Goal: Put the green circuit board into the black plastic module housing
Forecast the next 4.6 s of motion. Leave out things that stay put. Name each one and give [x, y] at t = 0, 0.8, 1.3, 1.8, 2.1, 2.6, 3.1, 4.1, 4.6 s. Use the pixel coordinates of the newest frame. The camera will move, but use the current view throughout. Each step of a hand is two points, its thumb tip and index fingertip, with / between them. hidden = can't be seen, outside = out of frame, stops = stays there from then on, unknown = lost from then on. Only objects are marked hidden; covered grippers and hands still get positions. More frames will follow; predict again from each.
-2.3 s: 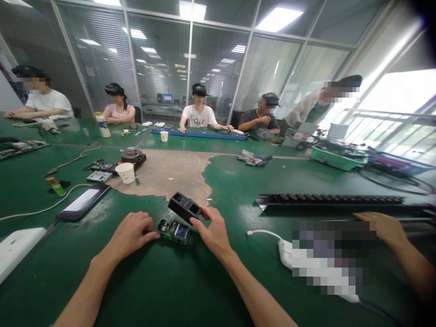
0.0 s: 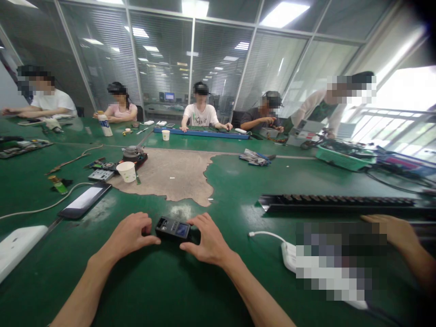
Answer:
black plastic module housing: [173, 229] [186, 209] [187, 213] [185, 208] [175, 222] [172, 228] [172, 230] [190, 214] [182, 211]
right hand: [183, 246]/[187, 226] [195, 221]/[198, 207] [197, 220]/[202, 204] [196, 218]/[199, 206] [189, 229]/[191, 214] [185, 239]/[187, 224] [182, 245]/[185, 226] [197, 220]/[199, 208] [194, 220]/[196, 209]

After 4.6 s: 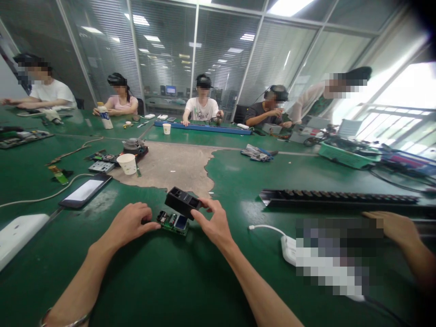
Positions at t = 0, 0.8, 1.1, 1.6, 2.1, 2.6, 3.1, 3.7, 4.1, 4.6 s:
black plastic module housing: [183, 203] [175, 220] [170, 221] [186, 202] [193, 209] [176, 210] [167, 220] [167, 224] [177, 208] [193, 213]
left hand: [160, 225]/[149, 224] [161, 231]/[148, 227] [162, 231]/[150, 227] [162, 227]/[153, 222] [162, 225]/[159, 214] [161, 227]/[156, 219] [147, 221]/[150, 222] [148, 221]/[155, 215] [152, 221]/[160, 212] [155, 222]/[164, 214]
right hand: [195, 211]/[197, 200] [181, 232]/[186, 222] [169, 239]/[182, 231] [191, 215]/[196, 210] [195, 221]/[203, 212] [181, 224]/[187, 216] [170, 232]/[177, 224] [170, 238]/[176, 232] [183, 224]/[187, 214] [197, 222]/[203, 217]

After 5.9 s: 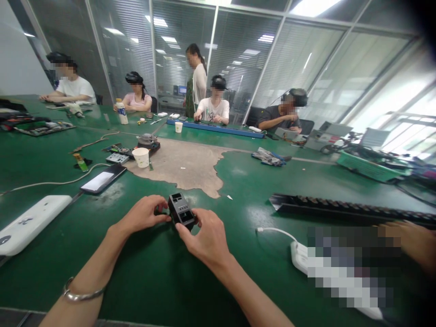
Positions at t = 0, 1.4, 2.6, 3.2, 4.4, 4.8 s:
black plastic module housing: [181, 211] [197, 204] [190, 209] [183, 217] [199, 203] [204, 211]
right hand: [183, 225]/[190, 217] [200, 214]/[204, 210] [190, 223]/[200, 222] [183, 231]/[192, 223] [202, 216]/[207, 214] [206, 222]/[217, 220]

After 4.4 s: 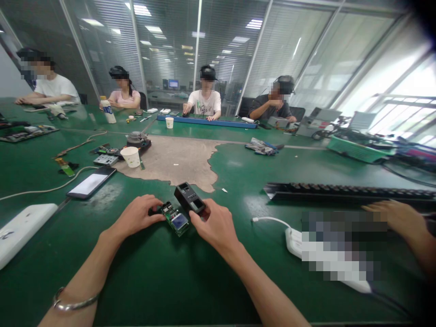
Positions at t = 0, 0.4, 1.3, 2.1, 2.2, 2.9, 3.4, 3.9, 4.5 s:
black plastic module housing: [190, 200] [197, 207] [177, 209] [174, 218] [175, 218] [191, 201] [194, 209] [178, 208] [174, 214]
left hand: [166, 217]/[163, 209] [166, 217]/[162, 211] [166, 217]/[154, 216] [165, 222]/[155, 217] [165, 222]/[156, 217] [165, 219]/[159, 213] [165, 218]/[159, 213] [165, 218]/[158, 216] [165, 219]/[157, 216]
right hand: [194, 212]/[199, 210] [199, 218]/[210, 215] [180, 223]/[192, 225] [174, 235]/[186, 221] [175, 234]/[185, 220] [197, 213]/[200, 210] [197, 223]/[206, 213] [183, 222]/[189, 218] [177, 229]/[185, 218]

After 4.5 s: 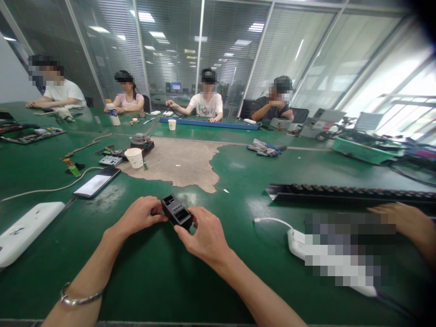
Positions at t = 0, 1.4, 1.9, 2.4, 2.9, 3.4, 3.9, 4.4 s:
black plastic module housing: [176, 213] [193, 204] [193, 209] [177, 210] [176, 214] [175, 216] [176, 218] [177, 213]
right hand: [180, 227]/[187, 217] [199, 215]/[202, 212] [197, 221]/[204, 215] [182, 225]/[187, 219] [180, 230]/[187, 220] [179, 231]/[185, 218] [178, 232]/[184, 220] [181, 226]/[185, 218]

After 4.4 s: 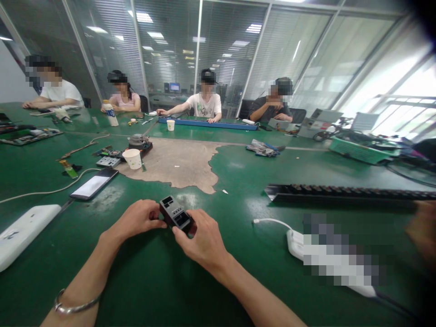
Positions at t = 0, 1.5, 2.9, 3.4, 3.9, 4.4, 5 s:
black plastic module housing: [175, 215] [178, 212] [175, 220] [189, 200] [194, 212] [191, 202] [176, 218]
right hand: [179, 228]/[184, 220] [183, 227]/[190, 224] [176, 235]/[182, 223] [193, 214]/[196, 203] [195, 226]/[204, 211] [196, 215]/[201, 214] [179, 235]/[187, 224]

